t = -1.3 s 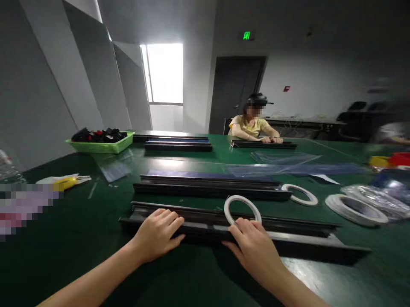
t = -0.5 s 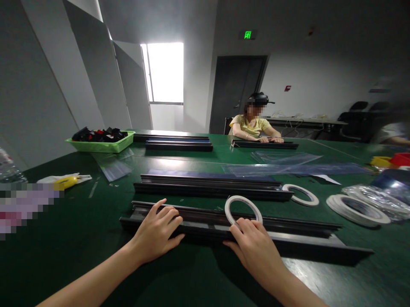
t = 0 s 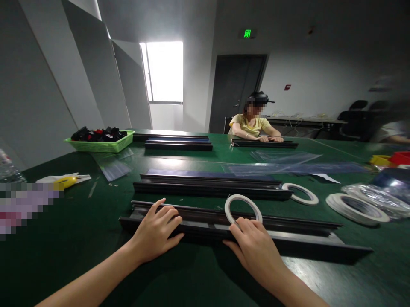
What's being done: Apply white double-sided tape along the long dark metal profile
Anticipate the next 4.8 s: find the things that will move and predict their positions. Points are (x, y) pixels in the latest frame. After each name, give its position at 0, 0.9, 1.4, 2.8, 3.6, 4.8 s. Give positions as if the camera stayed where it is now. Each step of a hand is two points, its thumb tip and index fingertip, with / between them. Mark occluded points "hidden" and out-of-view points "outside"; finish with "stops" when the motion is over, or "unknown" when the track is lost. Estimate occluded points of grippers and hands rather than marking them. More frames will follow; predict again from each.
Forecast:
long dark metal profile: (236, 231) (245, 232) (244, 232) (264, 235) stops
right hand: (230, 238)/(231, 235) (242, 239)/(244, 236) (232, 235)/(226, 229) (233, 240)/(229, 231) (234, 237)/(230, 236) (235, 237)/(232, 236)

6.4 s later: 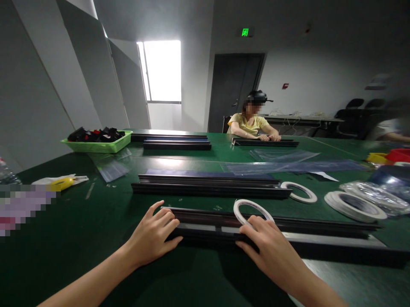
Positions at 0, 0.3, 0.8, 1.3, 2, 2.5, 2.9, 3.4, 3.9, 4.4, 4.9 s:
long dark metal profile: (270, 235) (271, 236) (275, 236) (278, 238) (277, 237) stops
white double-sided tape roll: (254, 217) (246, 216) (251, 217) (250, 216) (243, 219) (205, 213) (202, 220) (200, 223) stops
left hand: (181, 234)/(180, 225) (181, 234)/(181, 225) (181, 233)/(182, 224) (181, 235)/(177, 231) (179, 235)/(177, 232) (172, 224)/(178, 214) (171, 221)/(180, 204) (173, 221)/(182, 209) (172, 222)/(182, 210) stops
right hand: (241, 238)/(242, 237) (236, 237)/(232, 234) (241, 233)/(239, 237) (238, 241)/(238, 238) (241, 237)/(224, 228) (207, 240)/(193, 234) (204, 243)/(190, 236) (202, 248)/(189, 241) stops

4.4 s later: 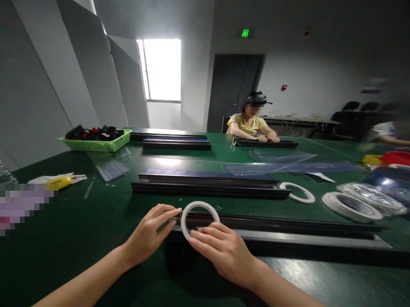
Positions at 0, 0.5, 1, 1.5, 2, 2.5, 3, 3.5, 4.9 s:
white double-sided tape roll: (201, 223) (201, 223) (201, 223) (201, 223) (202, 224) (213, 222) (219, 225) (224, 227) hidden
left hand: (173, 222)/(182, 210) (173, 222)/(181, 213) (172, 220)/(176, 216) (172, 219)/(174, 217) (171, 219)/(174, 218) (165, 212)/(164, 217) (171, 216)/(168, 222) stops
right hand: (202, 248)/(190, 241) (202, 248)/(190, 241) (202, 248)/(189, 241) (203, 249)/(190, 241) (201, 248)/(189, 239) (211, 235)/(202, 225) (221, 223)/(211, 218) (218, 221)/(209, 223) (225, 224)/(220, 230)

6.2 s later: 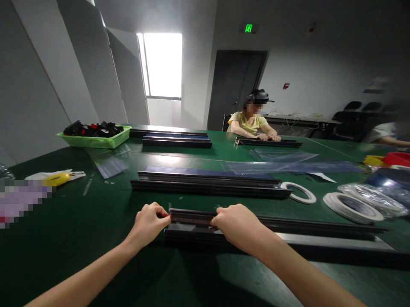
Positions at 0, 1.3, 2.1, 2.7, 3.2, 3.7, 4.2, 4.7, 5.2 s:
long dark metal profile: (277, 236) (281, 238) (272, 235) (272, 236) (272, 236) (271, 236) (271, 236) (266, 235) (262, 235)
left hand: (170, 216)/(168, 220) (191, 241)/(185, 231) (184, 239)/(176, 233) (181, 238)/(174, 229) (185, 241)/(177, 234) (184, 240)/(179, 232) (194, 241)/(189, 232) (186, 238)/(183, 236) (182, 238)/(174, 231)
right hand: (226, 224)/(220, 230) (223, 225)/(220, 230) (247, 226)/(241, 232) (245, 228)/(241, 233) (246, 228)/(242, 233) (247, 229)/(243, 233) (246, 228)/(242, 234) (253, 227)/(245, 230) (252, 228)/(247, 231)

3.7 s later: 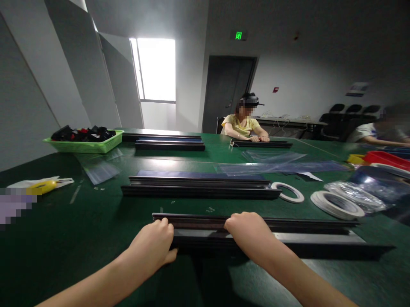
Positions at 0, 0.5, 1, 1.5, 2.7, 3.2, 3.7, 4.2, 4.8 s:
long dark metal profile: (258, 235) (257, 235) (253, 235) (249, 236) (249, 236) (249, 235) (249, 236) (245, 236) (236, 234)
left hand: (174, 245)/(169, 237) (183, 245)/(180, 235) (176, 242)/(173, 241) (172, 242)/(165, 235) (173, 245)/(168, 234) (173, 245)/(168, 235) (185, 245)/(184, 236) (179, 242)/(175, 240) (169, 244)/(164, 236)

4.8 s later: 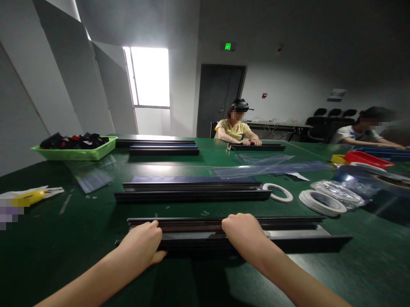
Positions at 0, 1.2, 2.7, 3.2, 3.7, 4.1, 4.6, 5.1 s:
long dark metal profile: (229, 235) (227, 235) (228, 235) (228, 235) (224, 236) (220, 235) stops
left hand: (163, 249)/(159, 241) (165, 253)/(158, 240) (169, 252)/(166, 239) (176, 247)/(173, 242) (171, 247)/(169, 246) (168, 246)/(162, 241) (169, 249)/(161, 240) (169, 252)/(166, 237)

